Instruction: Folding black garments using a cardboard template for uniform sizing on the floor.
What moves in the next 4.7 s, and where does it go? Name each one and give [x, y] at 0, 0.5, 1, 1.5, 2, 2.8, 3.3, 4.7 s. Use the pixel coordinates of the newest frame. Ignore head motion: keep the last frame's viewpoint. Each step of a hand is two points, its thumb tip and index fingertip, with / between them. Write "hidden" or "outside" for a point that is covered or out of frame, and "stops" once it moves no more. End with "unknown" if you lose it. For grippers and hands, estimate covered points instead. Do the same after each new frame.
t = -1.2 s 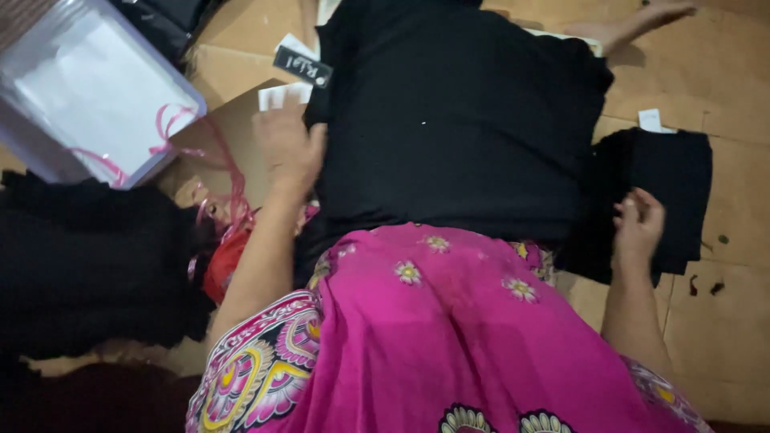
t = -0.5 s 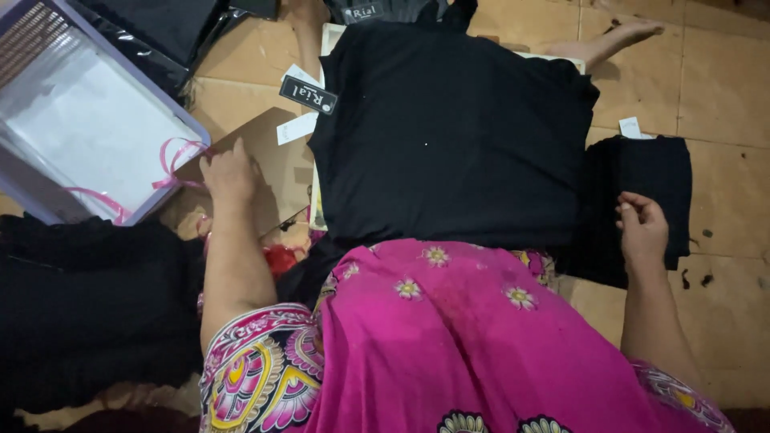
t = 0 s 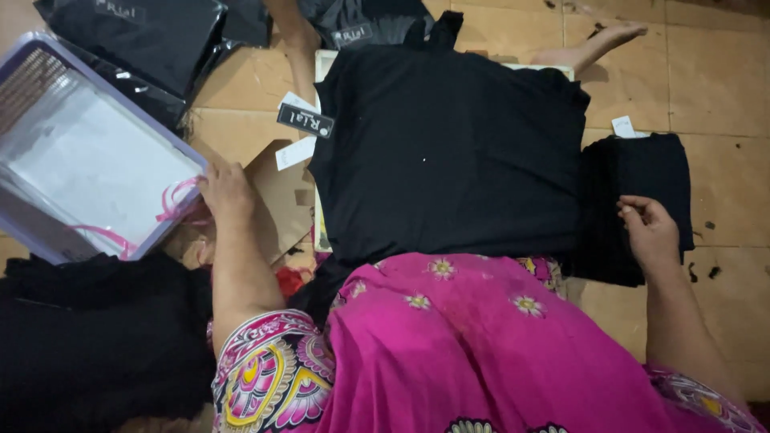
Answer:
brown cardboard template: [262, 202] [183, 210] [125, 180] [451, 104] [537, 127] [412, 148] [410, 155] [410, 155]
black garment with Rial tag: [449, 156] [449, 156] [449, 156] [449, 156] [449, 156] [449, 156] [449, 156] [501, 171]
left hand: [237, 183]/[237, 170] [132, 240]/[133, 247] [128, 300]/[142, 307] [417, 192]/[412, 186] [354, 162]/[346, 132] [409, 160]/[396, 116] [387, 116]/[375, 73] [378, 15]/[380, 10]
right hand: [627, 208]/[622, 200] [628, 189]/[622, 183] [541, 189]/[534, 171] [528, 170]/[535, 145] [585, 171]/[596, 150] [478, 184]/[479, 163] [559, 95]/[553, 86] [541, 81]/[547, 76]

